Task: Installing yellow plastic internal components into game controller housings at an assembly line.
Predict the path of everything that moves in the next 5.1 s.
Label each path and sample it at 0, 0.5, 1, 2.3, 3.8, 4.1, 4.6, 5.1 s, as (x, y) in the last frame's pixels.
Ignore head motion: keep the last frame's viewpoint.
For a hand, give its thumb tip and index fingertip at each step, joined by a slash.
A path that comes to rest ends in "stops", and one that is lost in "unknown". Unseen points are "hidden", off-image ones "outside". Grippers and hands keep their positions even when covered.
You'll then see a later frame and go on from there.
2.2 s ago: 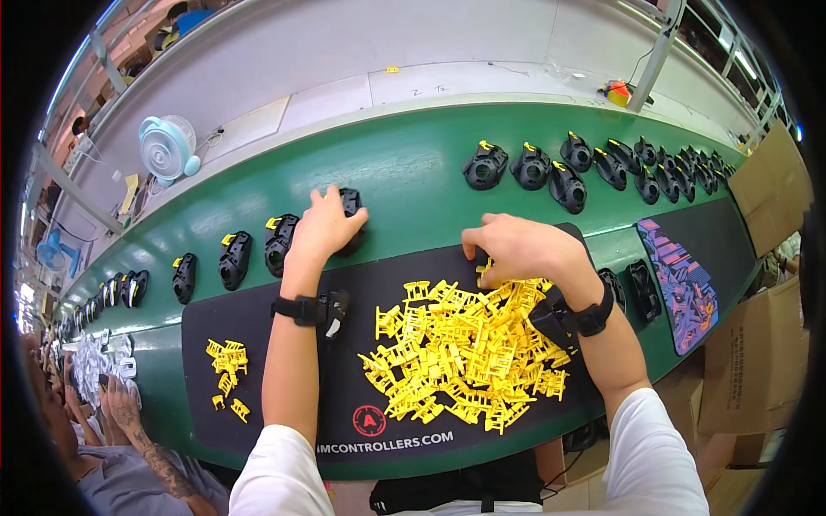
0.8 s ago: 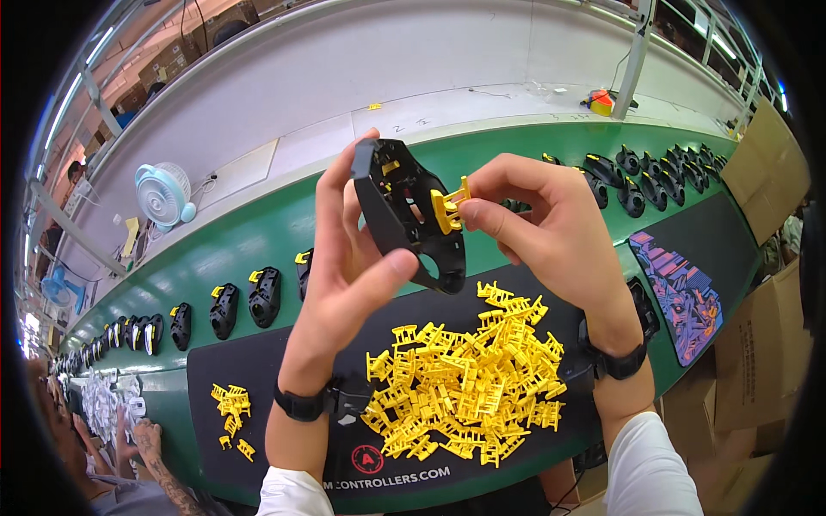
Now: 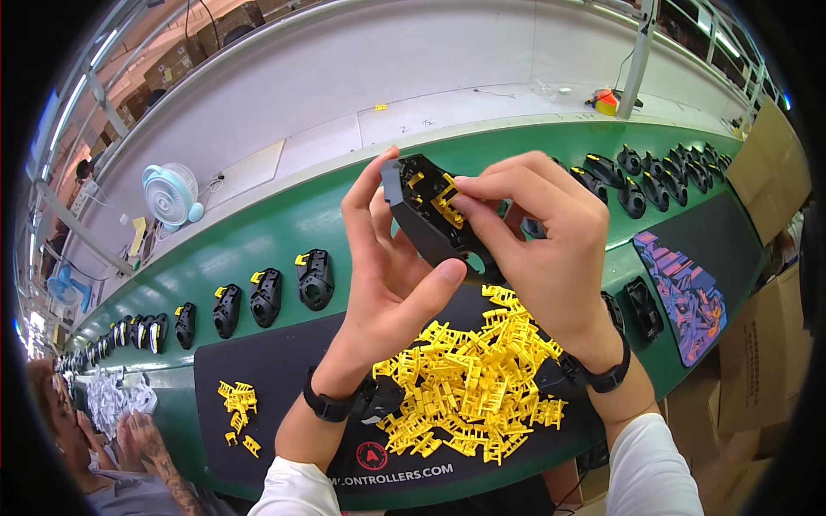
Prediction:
black controller housing: (439, 217) (421, 231) (413, 243) (305, 276) stops
black controller housing: (507, 209) (507, 209) (507, 209) (507, 209) (441, 211) (434, 224) (418, 227) (424, 230)
yellow plastic clip: (448, 203) (432, 209) (435, 223) hidden hidden hidden hidden hidden
yellow plastic clip: hidden hidden hidden (486, 284) (455, 200) (446, 215) (434, 239) (445, 231)
left hand: (457, 262)/(382, 146) (411, 241)/(392, 142) (370, 213)/(400, 146) (383, 248)/(356, 212) (446, 222)/(386, 138) (411, 197)/(411, 140) (376, 172)/(445, 186) (392, 195)/(441, 225)
right hand: (470, 199)/(471, 185) (461, 203)/(449, 176) (444, 243)/(448, 224) (502, 294)/(507, 277) (477, 187)/(474, 172) (464, 222)/(461, 209) (449, 271)/(450, 235) (439, 257)/(446, 235)

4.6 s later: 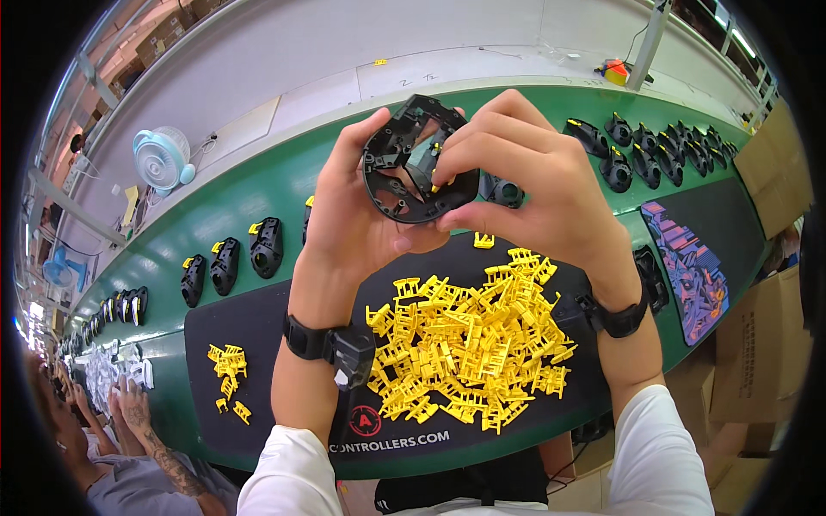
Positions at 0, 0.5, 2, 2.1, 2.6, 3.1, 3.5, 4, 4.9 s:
black controller housing: (418, 161) (425, 169) (377, 220) (368, 226) (302, 231) stops
black controller housing: (528, 170) (528, 170) (528, 170) (474, 188) (447, 160) (427, 170) (391, 133) (384, 114) (326, 164)
yellow plastic clip: (484, 240) (484, 240) hidden hidden hidden (522, 226) (469, 140) (437, 119) (415, 153)
left hand: (372, 109)/(449, 124) (390, 138)/(443, 168) (390, 213)/(363, 190) (393, 200)/(367, 179) (435, 140)/(457, 144) (393, 142)/(435, 139) (390, 134)/(392, 69) (439, 169)/(391, 60) (351, 106)/(401, 67)
right hand: (451, 217)/(453, 176) (440, 204)/(448, 181) (504, 187)/(535, 171) (464, 182)/(509, 162) (486, 121)/(451, 172) (521, 242)/(523, 222) (482, 138)/(470, 110) (459, 111)/(460, 91) (431, 149)/(426, 136)

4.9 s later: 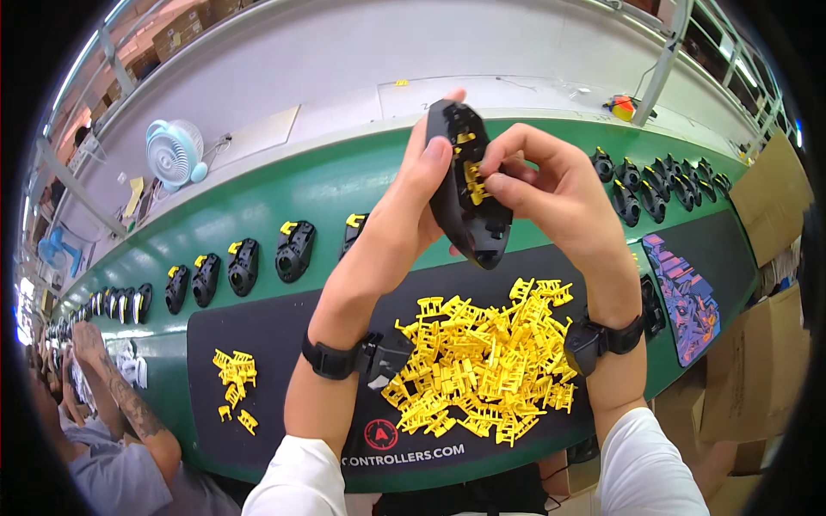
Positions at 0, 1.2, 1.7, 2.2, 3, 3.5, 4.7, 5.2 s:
black controller housing: (465, 183) (404, 216) (380, 226) (352, 239) stops
black controller housing: (521, 178) (521, 178) (499, 179) (459, 127) (731, 138) hidden (538, 196) (502, 229)
yellow plastic clip: hidden hidden hidden (449, 241) (494, 160) (496, 154) (480, 192) (456, 210)
left hand: (431, 131)/(460, 100) (418, 216)/(382, 188) (490, 194)/(461, 171) (413, 115)/(432, 131) (496, 212)/(441, 110) unknown
right hand: (487, 180)/(482, 168) (427, 314)/(433, 289) (421, 307)/(412, 297) (452, 241)/(444, 241) (512, 158)/(514, 149) (517, 150)/(517, 138) (485, 186)/(485, 179) (456, 237)/(462, 207)

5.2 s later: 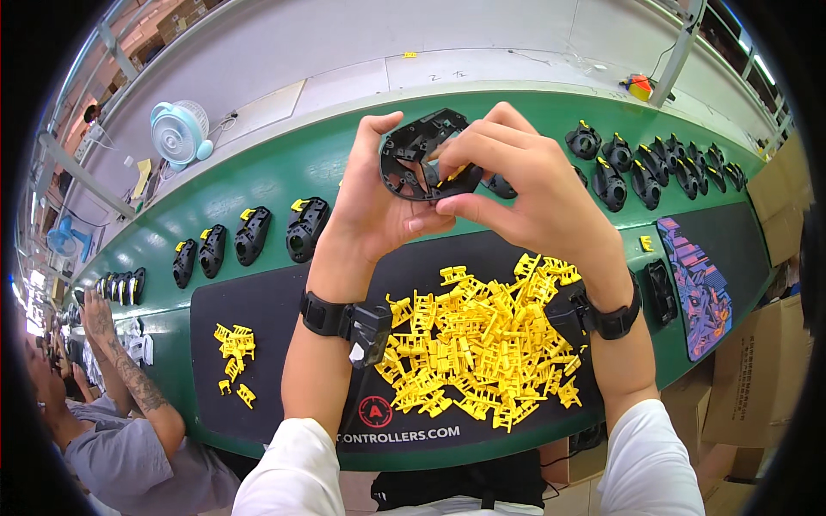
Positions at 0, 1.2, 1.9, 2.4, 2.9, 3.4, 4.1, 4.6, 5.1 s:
black controller housing: (430, 157) hidden hidden hidden hidden hidden (350, 200) stops
black controller housing: hidden (485, 150) (506, 121) (479, 127) (448, 136) (434, 152) (451, 215) stops
black controller housing: (590, 151) (590, 151) (590, 151) (590, 151) (590, 151) (590, 151) (590, 151) (558, 159) (629, 117)
yellow plastic clip: hidden (549, 102) (493, 120) (472, 124) (463, 134) hidden hidden hidden hidden
yellow plastic clip: hidden hidden hidden hidden hidden hidden (460, 232) (539, 118) (520, 108)
left hand: (388, 113)/(447, 146) (489, 138)/(477, 133) (501, 179)/(426, 56) (479, 168)/(424, 57) (393, 98)/(471, 84) (395, 113)/(451, 144) (449, 183)/(423, 153) (510, 131)/(491, 118) (430, 106)/(420, 61)
right hand: (451, 203)/(458, 171) (561, 96)/(546, 87) (513, 118)/(515, 102) (500, 124)/(500, 109) (466, 139)/(480, 121) (447, 197)/(462, 169) (474, 242)/(484, 226) (537, 138)/(520, 120) (529, 125)/(526, 78)

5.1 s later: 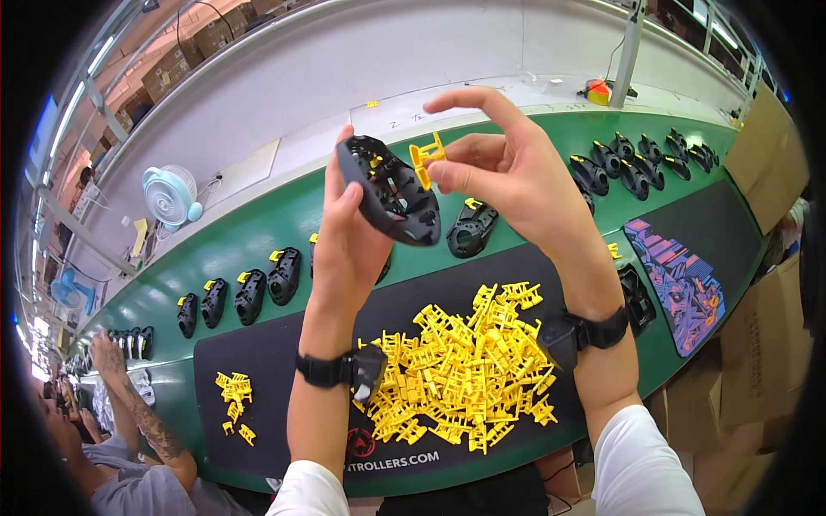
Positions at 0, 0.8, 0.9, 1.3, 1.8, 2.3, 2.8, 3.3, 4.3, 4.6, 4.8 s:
black controller housing: (388, 191) (309, 212) (316, 211) (354, 207) (368, 201) (366, 206) (371, 212) (366, 214) (365, 229) stops
black controller housing: (472, 228) (472, 228) (472, 228) (472, 228) (472, 228) (472, 228) (472, 228) (472, 228) (420, 237) (415, 234) (393, 224)
yellow plastic clip: (427, 160) (412, 174) (413, 175) (409, 178) (416, 174) (407, 182) (401, 202) (394, 225) hidden hidden hidden
yellow plastic clip: hidden hidden hidden hidden hidden hidden hidden hidden (435, 290) (434, 256) (446, 275)
left hand: (351, 175)/(352, 128) (422, 235)/(355, 116) (423, 238)/(354, 119) (398, 217)/(355, 125) (402, 212)/(352, 126) (367, 204)/(357, 127) (349, 188)/(386, 133) (334, 175)/(379, 181) (421, 265)/(423, 238) (422, 253)/(403, 220) (399, 233)/(379, 200)
right hand: (436, 174)/(431, 129) (429, 160)/(429, 148) (425, 160)/(429, 148) (424, 166)/(424, 154) (434, 157)/(428, 147) (432, 160)/(421, 142) (406, 197)/(405, 186) (394, 252)/(397, 220) (443, 289)/(444, 277) (447, 249)/(446, 238) (450, 271)/(458, 265)

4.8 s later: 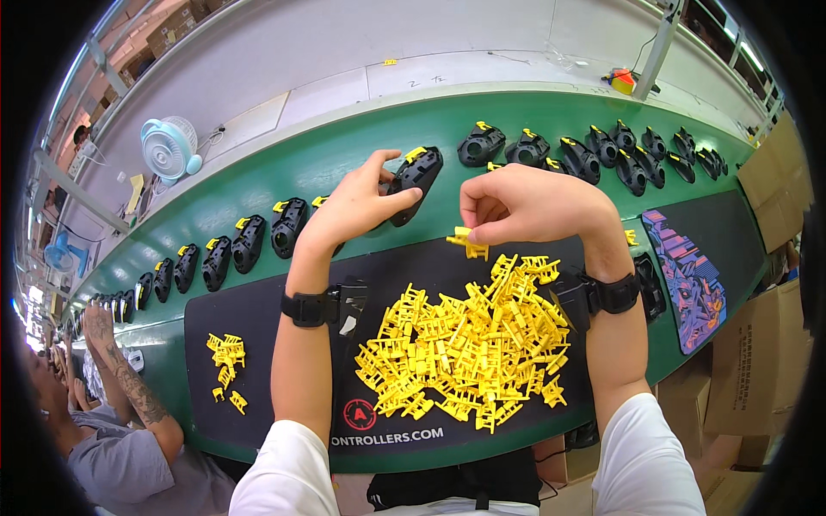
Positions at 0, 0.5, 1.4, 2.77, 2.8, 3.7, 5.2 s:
black controller housing: (414, 182) (385, 163) (423, 198) (462, 222) (459, 218) (393, 183) (409, 330)
yellow plastic clip: (469, 241) (459, 209) (470, 116) (477, 127) (476, 127) (509, 122) (513, 193)
yellow plastic clip: hidden hidden (449, 128) (455, 125) (453, 125) (484, 100) (444, 261)
left hand: (417, 193)/(396, 157) (356, 135)/(417, 138) (406, 198)/(450, 157) (451, 289)/(465, 150) (451, 288)/(462, 147) (253, 213)/(419, 102) (433, 284)/(419, 282)
right hand: (474, 237)/(481, 232) (472, 194)/(471, 191) (497, 116)/(498, 105) (506, 129)/(493, 106) (510, 127)/(499, 109) (533, 122)/(524, 115) (526, 182)/(526, 178)

